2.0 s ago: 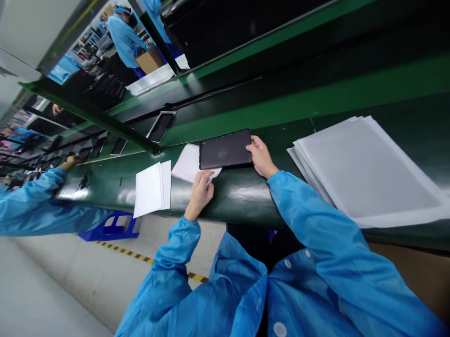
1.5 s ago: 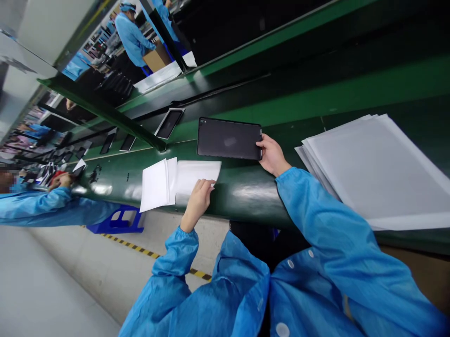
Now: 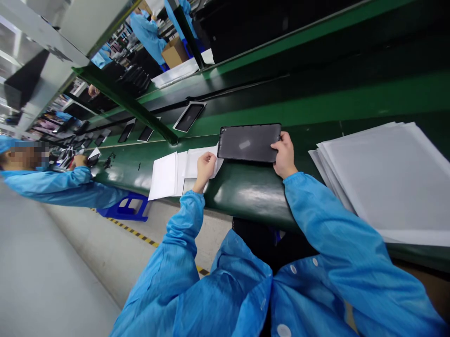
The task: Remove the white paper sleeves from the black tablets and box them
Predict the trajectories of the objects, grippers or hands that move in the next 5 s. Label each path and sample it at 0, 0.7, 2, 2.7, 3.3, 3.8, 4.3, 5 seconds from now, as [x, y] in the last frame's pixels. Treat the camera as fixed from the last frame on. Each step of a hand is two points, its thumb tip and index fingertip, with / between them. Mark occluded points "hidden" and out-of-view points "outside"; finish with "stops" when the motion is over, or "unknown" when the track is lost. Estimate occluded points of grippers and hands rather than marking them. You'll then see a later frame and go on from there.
white paper sleeve: [200, 162] [217, 145] [396, 173] [399, 178] stops
black tablet: [189, 117] [189, 117] [189, 117] [189, 117] [205, 102] [254, 111] [278, 140] [261, 151]
white paper sleeve: [182, 116] [182, 116] [182, 116] [182, 116] [196, 104] [241, 110] [261, 137] [242, 150]
left hand: [213, 157]/[213, 161] [234, 147]/[233, 152] [340, 177]/[379, 182] [202, 137]/[200, 130] [206, 130]/[207, 125] [230, 150]/[234, 146] [231, 175]/[232, 166] [225, 179]/[236, 176]
right hand: [270, 144]/[273, 138] [255, 148]/[257, 141] unknown

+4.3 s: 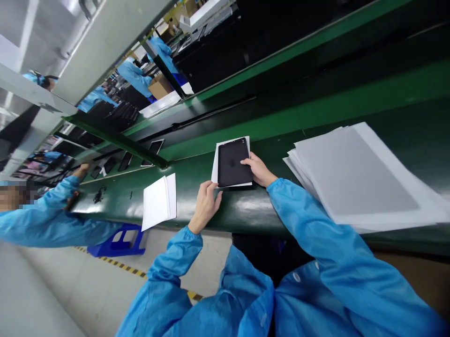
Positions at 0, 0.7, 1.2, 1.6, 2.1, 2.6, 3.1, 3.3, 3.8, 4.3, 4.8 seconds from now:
black tablet: [233, 163] [225, 173] [216, 170] [226, 155] [231, 151] [229, 152] [233, 155] [231, 157] [224, 166] hidden hidden
white paper sleeve: [218, 163] [210, 174] [214, 184] [210, 181] [206, 173] [204, 181] [191, 183] [191, 180] [202, 167] [213, 169] [224, 163]
left hand: [219, 191]/[218, 182] [215, 196]/[225, 191] [220, 189]/[229, 182] [218, 196]/[219, 191] [216, 180]/[216, 185] [221, 179]/[213, 189] [208, 167]/[207, 176] [208, 165]/[207, 173] [223, 162]/[219, 171] [237, 161]/[233, 170] [217, 175]/[223, 163]
right hand: [240, 162]/[240, 155] [233, 165]/[230, 164] [233, 170]/[231, 163] [251, 152]/[251, 150] [256, 145]/[253, 147] [255, 146]/[251, 146] [251, 151]/[250, 148] [247, 152]/[248, 151] [233, 163]/[235, 159] [231, 168]/[231, 165] [236, 151]/[240, 152]

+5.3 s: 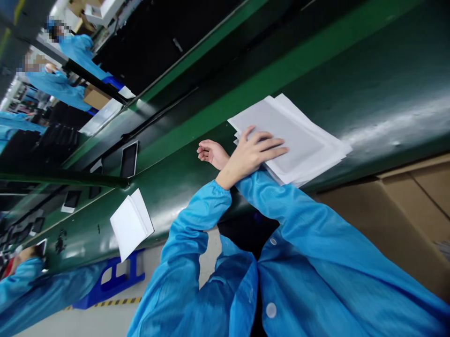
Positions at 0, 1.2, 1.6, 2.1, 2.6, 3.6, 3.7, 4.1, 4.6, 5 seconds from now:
black tablet: [129, 160] hidden [164, 155] [186, 167] [182, 185] [187, 171] [186, 168] [188, 156] stops
white paper sleeve: [134, 145] hidden [165, 145] [175, 152] [163, 173] [168, 195] [180, 196] [185, 203] [192, 202] [162, 193]

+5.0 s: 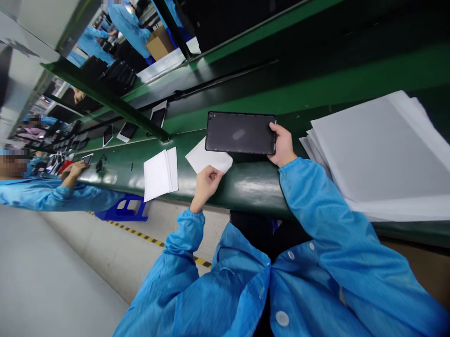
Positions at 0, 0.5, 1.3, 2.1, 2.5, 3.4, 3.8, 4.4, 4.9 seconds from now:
black tablet: [240, 133] [245, 135] [241, 144] [245, 147] [239, 141] hidden hidden hidden hidden
white paper sleeve: [207, 159] [199, 157] [198, 148] [209, 145] [213, 150] [224, 152] [216, 146] [377, 158] [382, 163]
left hand: [223, 172]/[219, 178] [217, 148]/[215, 156] [218, 138]/[215, 148] [236, 137]/[232, 144] [233, 133]/[229, 137] [208, 164]/[217, 152] [209, 157]/[212, 149] [333, 151]/[364, 148] [350, 128]/[341, 116]
right hand: [267, 121]/[258, 123] [269, 120]/[261, 118] [252, 129]/[250, 126] [243, 140]/[244, 132] [242, 140]/[239, 144] [244, 134]/[252, 132] [252, 134]/[255, 131] unknown

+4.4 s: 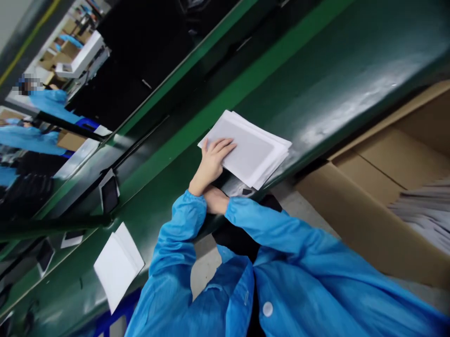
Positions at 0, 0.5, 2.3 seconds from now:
white paper sleeve: [245, 147] [249, 147] outside
stack of tablets in white sleeves: [247, 151] [251, 147] outside
left hand: [225, 156]/[237, 145] [223, 139]/[219, 133] [335, 131]/[329, 124]

